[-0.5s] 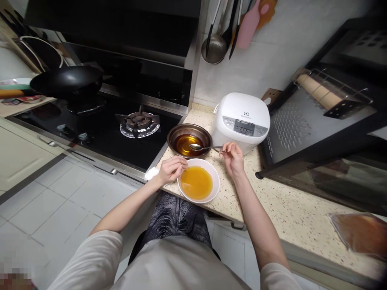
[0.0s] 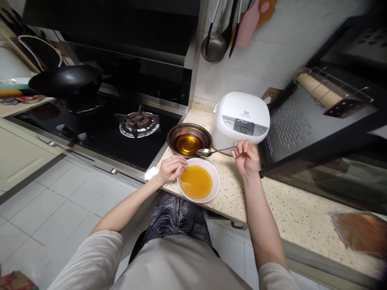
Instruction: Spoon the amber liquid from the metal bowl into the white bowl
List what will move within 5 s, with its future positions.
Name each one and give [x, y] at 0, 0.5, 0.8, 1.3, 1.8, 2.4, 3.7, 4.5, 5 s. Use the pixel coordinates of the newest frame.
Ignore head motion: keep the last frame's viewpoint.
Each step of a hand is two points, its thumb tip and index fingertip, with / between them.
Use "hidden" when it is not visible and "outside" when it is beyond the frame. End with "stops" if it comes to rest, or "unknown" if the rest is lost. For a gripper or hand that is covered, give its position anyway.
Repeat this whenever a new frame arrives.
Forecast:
metal spoon: [216, 151] [218, 162] [218, 164] [210, 150] [201, 150] [200, 153] [214, 157] [215, 164] [215, 147]
right hand: [251, 141]/[245, 153] [247, 155]/[242, 166] [246, 159]/[241, 170] [240, 143]/[235, 153] [219, 147]/[215, 155] [215, 148]/[212, 156] [247, 148]/[242, 159] [244, 159]/[238, 170] [247, 145]/[239, 152]

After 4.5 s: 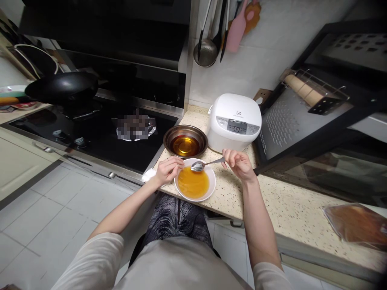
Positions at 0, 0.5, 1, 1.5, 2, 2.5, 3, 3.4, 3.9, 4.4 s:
metal spoon: [210, 163] [209, 147] [200, 145] [189, 138] [195, 144] [199, 150] [196, 150] [201, 149] [208, 156] [209, 161]
right hand: [237, 157]/[233, 168] [240, 143]/[233, 151] [209, 140]/[206, 145] [190, 133]/[189, 136] [202, 138]/[200, 144] [210, 146]/[207, 152] [214, 147]/[212, 154] [224, 147]/[221, 155] [236, 146]/[232, 156] [230, 157]/[226, 166]

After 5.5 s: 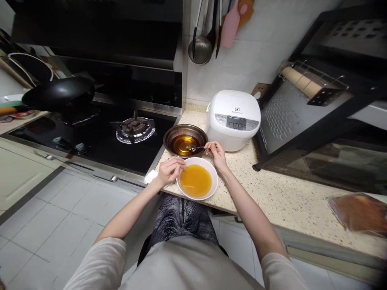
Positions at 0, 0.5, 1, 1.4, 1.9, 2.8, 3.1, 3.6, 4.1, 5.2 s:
metal spoon: [199, 148] [196, 151] [199, 148] [203, 149] [206, 156] [207, 145] [202, 145] [198, 149] [197, 148] [210, 155]
right hand: [213, 143]/[209, 149] [213, 143]/[211, 149] [218, 141]/[216, 149] [227, 140]/[225, 147] [232, 143]/[228, 152] [233, 139]/[228, 147] [216, 143]/[212, 150] [211, 144]/[209, 150] [215, 142]/[213, 150] [239, 141]/[235, 151]

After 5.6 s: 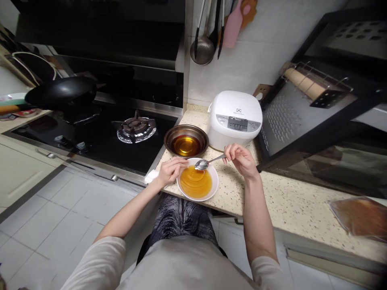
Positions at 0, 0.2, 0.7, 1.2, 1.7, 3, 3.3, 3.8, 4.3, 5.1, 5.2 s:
metal spoon: [212, 160] [212, 161] [205, 144] [201, 148] [197, 152] [209, 154] [210, 158] [212, 159] [207, 148] [201, 149] [199, 149]
right hand: [239, 151]/[233, 160] [238, 151]/[233, 160] [225, 141]/[221, 148] [213, 144]/[210, 150] [213, 143]/[212, 150] [237, 141]/[234, 151] [234, 144]/[231, 154] [232, 149]/[228, 158] [233, 140]/[229, 149] [213, 144]/[209, 150] [212, 145]/[208, 151]

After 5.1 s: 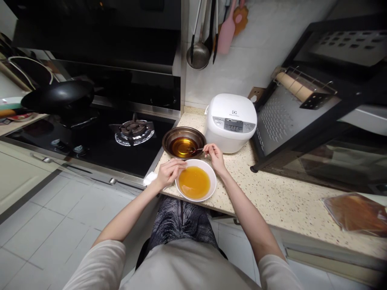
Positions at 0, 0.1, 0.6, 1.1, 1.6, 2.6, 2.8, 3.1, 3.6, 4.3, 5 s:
metal spoon: [198, 150] [196, 151] [196, 152] [201, 149] [205, 152] [209, 159] [208, 151] [204, 148] [199, 150] [196, 152] [203, 148]
right hand: [210, 145]/[206, 151] [209, 146]/[206, 152] [213, 144]/[211, 151] [223, 141]/[222, 148] [230, 141]/[227, 149] [232, 146]/[228, 154] [234, 140]/[230, 148] [222, 142]/[218, 149] [212, 145]/[208, 151] [213, 143]/[211, 151] [225, 141]/[223, 148]

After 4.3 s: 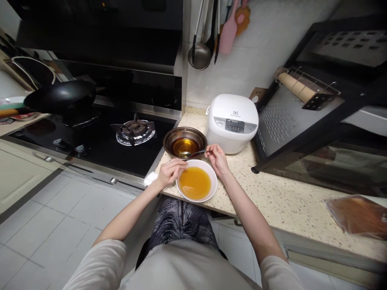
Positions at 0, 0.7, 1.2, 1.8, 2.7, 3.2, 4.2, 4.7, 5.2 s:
metal spoon: [197, 152] [204, 148] [208, 151] [209, 160] [211, 163] [203, 147] [196, 152] [199, 150] [205, 155]
right hand: [214, 144]/[212, 151] [226, 141]/[224, 149] [237, 140]/[233, 149] [230, 147]/[228, 155] [232, 155]/[228, 163] [225, 143]/[220, 150] [213, 144]/[211, 151] [220, 143]/[219, 149] [230, 143]/[228, 150]

